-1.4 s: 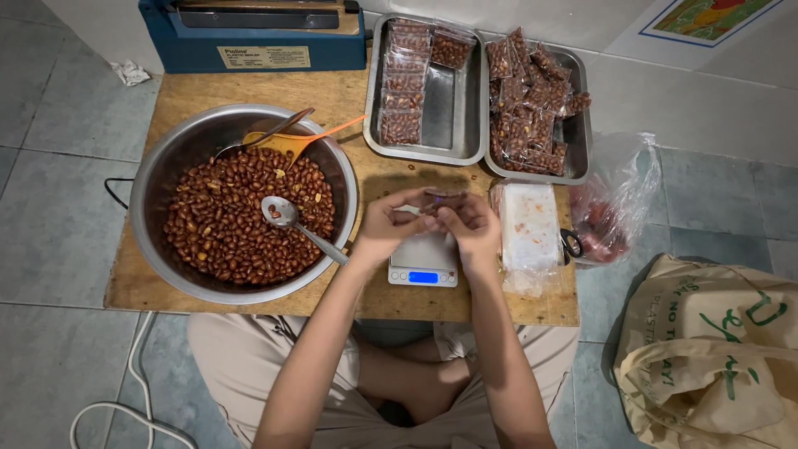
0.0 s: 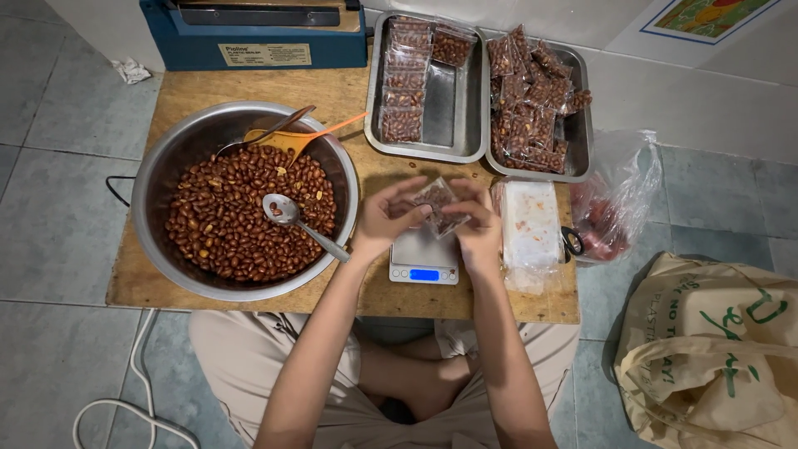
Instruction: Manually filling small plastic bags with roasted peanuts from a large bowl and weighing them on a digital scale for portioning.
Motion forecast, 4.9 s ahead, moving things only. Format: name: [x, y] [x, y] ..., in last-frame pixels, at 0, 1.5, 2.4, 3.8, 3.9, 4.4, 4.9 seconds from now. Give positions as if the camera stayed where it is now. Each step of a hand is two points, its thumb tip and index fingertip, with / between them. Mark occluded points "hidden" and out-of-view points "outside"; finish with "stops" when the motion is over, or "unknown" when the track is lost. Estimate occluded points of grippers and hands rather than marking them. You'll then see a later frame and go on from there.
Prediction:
small clear packet of peanuts: [439, 206] [463, 51] [458, 55] stops
small clear plastic bag: hidden hidden hidden [546, 284] [549, 286] [535, 276] [518, 273]
left hand: [430, 210]/[423, 179] [410, 186]/[423, 169] [413, 190]/[423, 179] [542, 295]/[541, 291] [540, 296]/[540, 293] [505, 267]/[508, 272] [486, 248]/[485, 256]
right hand: [443, 211]/[443, 207] [473, 61]/[480, 51] [525, 175]/[537, 160] [562, 293]/[564, 288] [565, 293]/[568, 286] [560, 280]/[562, 281] [560, 285]/[562, 294]

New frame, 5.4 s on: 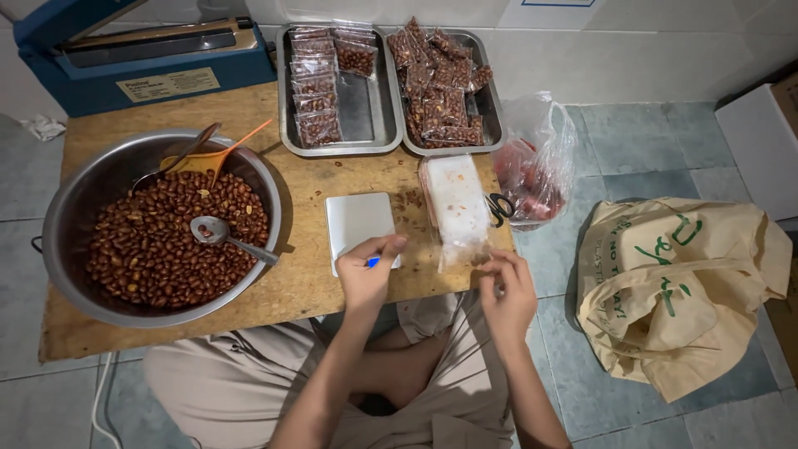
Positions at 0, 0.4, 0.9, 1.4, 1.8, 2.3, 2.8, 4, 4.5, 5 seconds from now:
small clear plastic bag: [436, 253] [439, 255] [418, 251] [416, 255] [418, 250] [402, 237] [381, 216] [366, 222] [358, 221] [364, 249]
left hand: [406, 236]/[405, 241] [409, 245]/[405, 249] [414, 269]/[414, 269] [368, 254]/[382, 220] [356, 228]/[388, 201] [356, 210]/[388, 192] [350, 210]/[354, 214] [360, 223]/[349, 204] [357, 217]/[339, 189] [372, 249]/[373, 228]
right hand: [489, 274]/[485, 272] [464, 276]/[472, 267] [440, 271]/[431, 261] [425, 277]/[431, 263] [424, 264]/[429, 257] [408, 246]/[404, 228] [382, 237]/[385, 215] [385, 238]/[385, 229] [377, 237]/[382, 221] [376, 248]/[373, 232]

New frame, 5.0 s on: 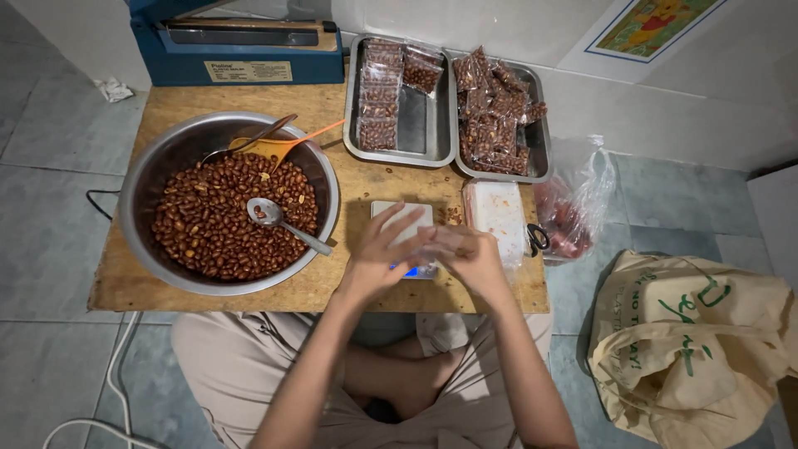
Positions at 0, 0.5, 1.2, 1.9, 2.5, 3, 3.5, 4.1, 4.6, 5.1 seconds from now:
small clear plastic bag: [419, 249] [391, 226] hidden hidden [369, 227] [378, 225] stops
silver metal spoon: [287, 226] [287, 226] [305, 199] [307, 182] [386, 179] [478, 200] [458, 208] [461, 200] [315, 218] [304, 224]
left hand: [428, 250]/[434, 231] [381, 232]/[385, 219] [373, 225]/[371, 215] [372, 228]/[374, 219] [373, 229]/[378, 216] [377, 230]/[380, 215] [380, 230]/[382, 215] [373, 226]/[374, 213] [371, 234]/[371, 218] [376, 229]/[374, 236]
right hand: [429, 251]/[428, 236] [424, 213]/[424, 204] [322, 201]/[313, 191] [334, 166]/[319, 169] [444, 160]/[423, 158] [544, 180]/[519, 178] [514, 180]/[494, 181] [514, 195]/[494, 192] [337, 201]/[325, 200] [344, 190]/[328, 197]

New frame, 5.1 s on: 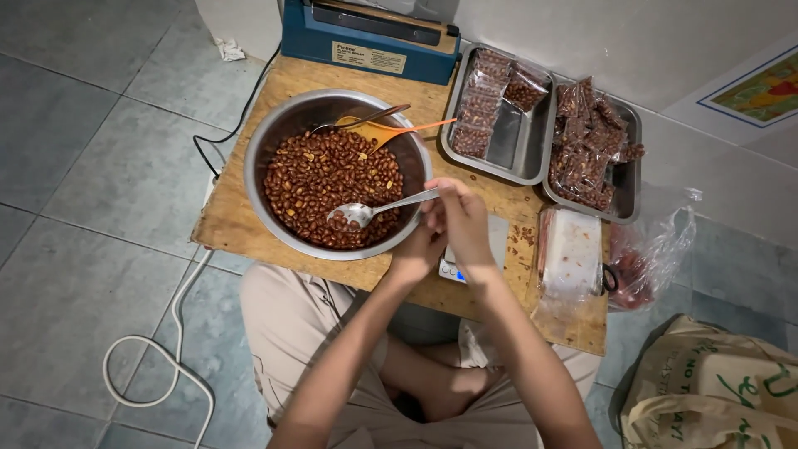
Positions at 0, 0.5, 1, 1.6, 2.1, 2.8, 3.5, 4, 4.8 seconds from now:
small clear plastic bag: [476, 222] [476, 224] [480, 222] [484, 243] stops
silver metal spoon: [384, 207] [524, 200] [537, 218] [595, 221] [535, 220] [390, 203] [488, 213] [585, 274] [596, 259]
left hand: [453, 227]/[447, 234] [462, 229]/[466, 217] [462, 228]/[467, 217] [474, 250]/[485, 241] [466, 224]/[473, 203] [442, 217]/[444, 214] [462, 215]/[459, 212] [451, 219]/[462, 204] [451, 216]/[461, 198]
right hand: [445, 182]/[427, 186] [607, 190]/[586, 185] [603, 205]/[582, 203] [691, 233]/[665, 227] [629, 219]/[603, 216] [433, 182]/[418, 187] [552, 201]/[535, 198] [665, 279]/[648, 276] [685, 268]/[659, 262]

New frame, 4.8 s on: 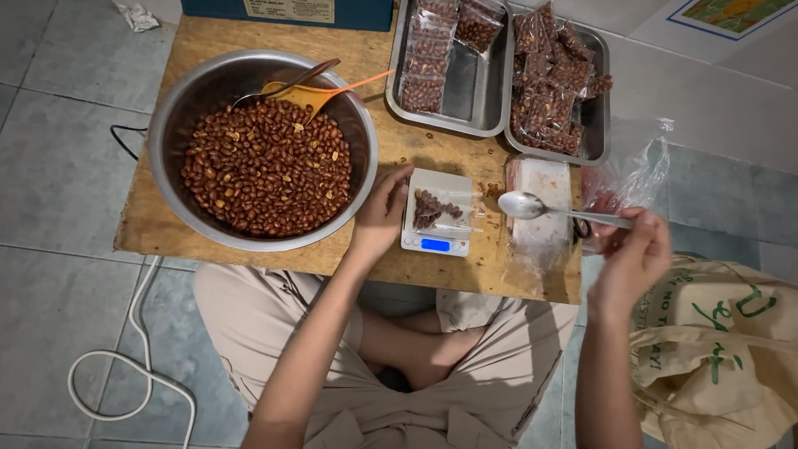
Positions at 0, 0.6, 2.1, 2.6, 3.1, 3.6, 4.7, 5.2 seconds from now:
small clear plastic bag: [441, 211] [441, 211] [446, 201] [429, 221] [435, 232] stops
silver metal spoon: [564, 212] [417, 170] [338, 182] stops
left hand: [405, 186]/[414, 165] [408, 188]/[412, 174] [421, 198]/[422, 173] [444, 239]/[443, 201] [447, 257]/[451, 226] stops
right hand: [654, 213]/[628, 209] [501, 146]/[477, 149] [478, 185]/[476, 187] [472, 190]/[464, 193] [467, 245]/[465, 237] [510, 198]/[506, 175] [474, 238]/[474, 236] [513, 203]/[514, 196]

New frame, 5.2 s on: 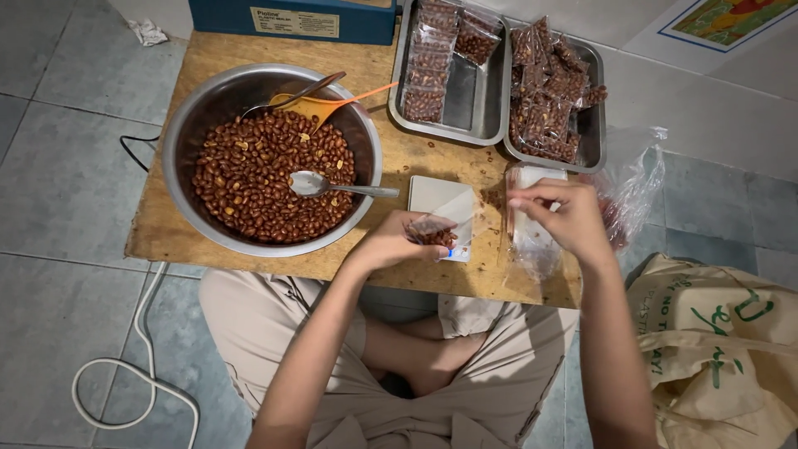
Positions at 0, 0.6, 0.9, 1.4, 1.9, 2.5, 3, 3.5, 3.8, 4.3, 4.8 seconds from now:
small clear plastic bag: [439, 232] [443, 235] [439, 228] [435, 223] [443, 217] [460, 197] [470, 170] [469, 173] [469, 179] [461, 188] [458, 183]
left hand: [448, 260]/[452, 230] [446, 264]/[452, 235] [446, 255]/[448, 224] [441, 238]/[438, 228] [452, 227]/[448, 213] [460, 182]/[464, 182] [456, 183]/[451, 179] [463, 184]/[452, 161] [463, 188]/[454, 173] [465, 202]/[458, 179] [462, 196]/[455, 173]
right hand: [512, 206]/[513, 199] [493, 227]/[494, 226] [498, 215]/[492, 189] [454, 220]/[454, 218] [460, 211]/[459, 208] [490, 182]/[482, 187] [478, 184]/[479, 188] [475, 185]/[481, 190] [474, 188]/[490, 183] [470, 189]/[475, 199] [463, 194]/[466, 195]

